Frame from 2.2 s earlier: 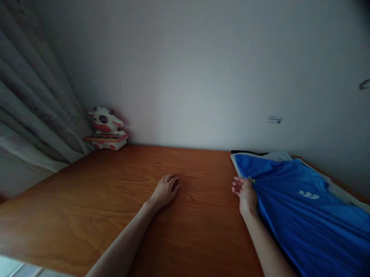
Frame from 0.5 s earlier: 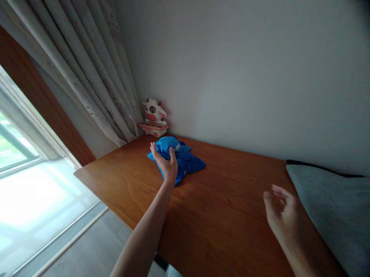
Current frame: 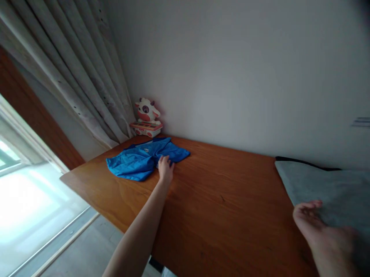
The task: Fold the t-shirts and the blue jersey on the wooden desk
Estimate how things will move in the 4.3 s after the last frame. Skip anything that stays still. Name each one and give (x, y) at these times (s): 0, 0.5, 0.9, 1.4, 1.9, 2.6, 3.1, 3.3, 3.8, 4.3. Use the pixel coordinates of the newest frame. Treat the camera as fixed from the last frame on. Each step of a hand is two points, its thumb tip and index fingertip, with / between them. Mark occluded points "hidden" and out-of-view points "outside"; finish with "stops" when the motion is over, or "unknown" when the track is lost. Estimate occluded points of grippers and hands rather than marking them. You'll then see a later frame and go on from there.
grey t-shirt: (330, 196) outside (337, 241) (317, 231) (257, 198) (219, 176) (155, 145) (151, 151) stops
black t-shirt with small white logo: (304, 162) (304, 162) (304, 162) (304, 162) (304, 162) (304, 162) (304, 162) (304, 162) outside hidden
left hand: (166, 155)/(166, 149) (193, 160)/(189, 157) (221, 175)/(219, 176) (236, 205)/(236, 208) unknown
right hand: (348, 211)/(316, 209) (322, 198)/(312, 197) (225, 219)/(239, 245) (226, 238)/(239, 267) (261, 187)/(267, 184) (240, 194)/(241, 186) (276, 185)/(276, 189) (340, 200)/(312, 200) (320, 202)/(313, 202) unknown

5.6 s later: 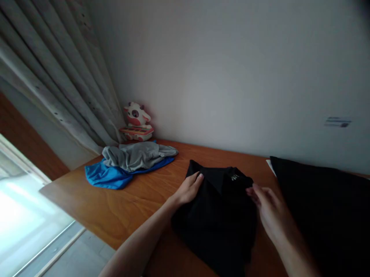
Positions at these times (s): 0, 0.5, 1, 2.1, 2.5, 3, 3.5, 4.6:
black t-shirt with small white logo: (217, 215) (145, 129) (145, 154) (145, 154) (145, 154) (145, 154) (145, 154) hidden
plain black t-shirt: (327, 212) (327, 212) (327, 212) (233, 216) (231, 220) (215, 207) (224, 220) (154, 153)
left hand: (202, 172)/(205, 178) (108, 97)/(113, 95) (170, 160)/(173, 157) (213, 191)/(209, 180) (219, 203)/(219, 183) (174, 158)/(183, 156) (216, 220)/(212, 185) (207, 177)/(210, 173)
right hand: (252, 185)/(253, 191) (249, 188)/(254, 191) (292, 200)/(310, 196) (259, 184)/(258, 185) (234, 192)/(231, 194) (240, 189)/(245, 185) (238, 198)/(235, 195) (313, 196)/(289, 193)

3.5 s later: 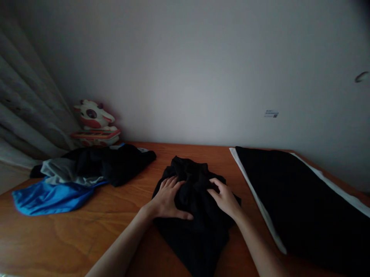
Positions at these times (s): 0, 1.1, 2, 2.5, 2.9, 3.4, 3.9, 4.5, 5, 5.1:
plain black t-shirt: (197, 212) (121, 159) (121, 159) (121, 159) (121, 159) (121, 159) (121, 159) (121, 159) hidden hidden
black t-shirt with white trim and red print: (301, 204) (301, 204) (330, 205) (225, 200) (221, 197) (219, 206) (193, 199) (184, 200) (106, 147) (115, 158)
white t-shirt with dark print: (332, 187) (332, 187) (332, 187) (315, 211) (224, 186) stops
left hand: (190, 214)/(186, 181) (180, 174)/(182, 170) (191, 180)/(188, 179) (184, 174)/(185, 171) (179, 170)/(176, 168) (181, 172)/(180, 173) (174, 173)/(171, 172) (182, 184)/(182, 180) (107, 142)/(95, 141) (109, 155)/(98, 149)
right hand: (208, 188)/(205, 186) (260, 173)/(246, 175) (261, 168)/(240, 162) (215, 159)/(206, 165) (236, 168)/(243, 176) (236, 165)/(228, 163) (225, 179)/(226, 179) (220, 169)/(219, 169) (220, 173)/(221, 173) (220, 174)/(222, 173)

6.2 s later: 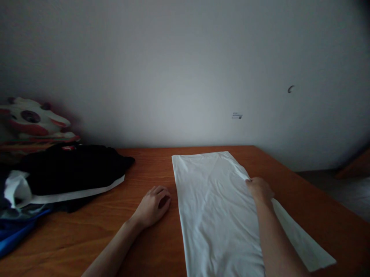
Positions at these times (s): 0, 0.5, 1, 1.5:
white t-shirt with dark print: (225, 212) (193, 227) (165, 212) (150, 218)
left hand: (168, 199)/(171, 201) (170, 204)/(168, 181) (140, 173)/(145, 180) (153, 186)/(164, 189)
right hand: (248, 178)/(249, 178) (161, 199)/(159, 191) (181, 194)/(184, 190) (170, 207)/(175, 185)

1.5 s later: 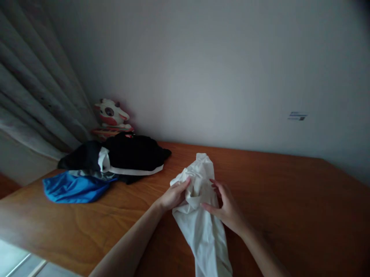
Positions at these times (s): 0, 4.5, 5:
white t-shirt with dark print: (199, 208) (111, 146) (111, 146)
left hand: (192, 179)/(201, 185) (185, 181)/(185, 178) (185, 180)/(185, 178)

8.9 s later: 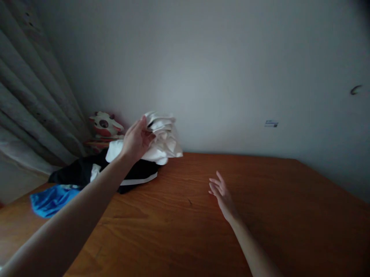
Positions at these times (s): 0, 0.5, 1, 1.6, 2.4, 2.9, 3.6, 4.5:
white t-shirt with dark print: (157, 140) (201, 189) (193, 190) (193, 213) (192, 199) (191, 203) (203, 196) (200, 210)
left hand: (144, 116)/(151, 119) (194, 200)/(191, 181) (174, 178)/(174, 182) (187, 191)/(184, 182) (160, 170)/(160, 169) (168, 180)/(167, 170) (164, 178)/(168, 174) (171, 187)/(172, 184)

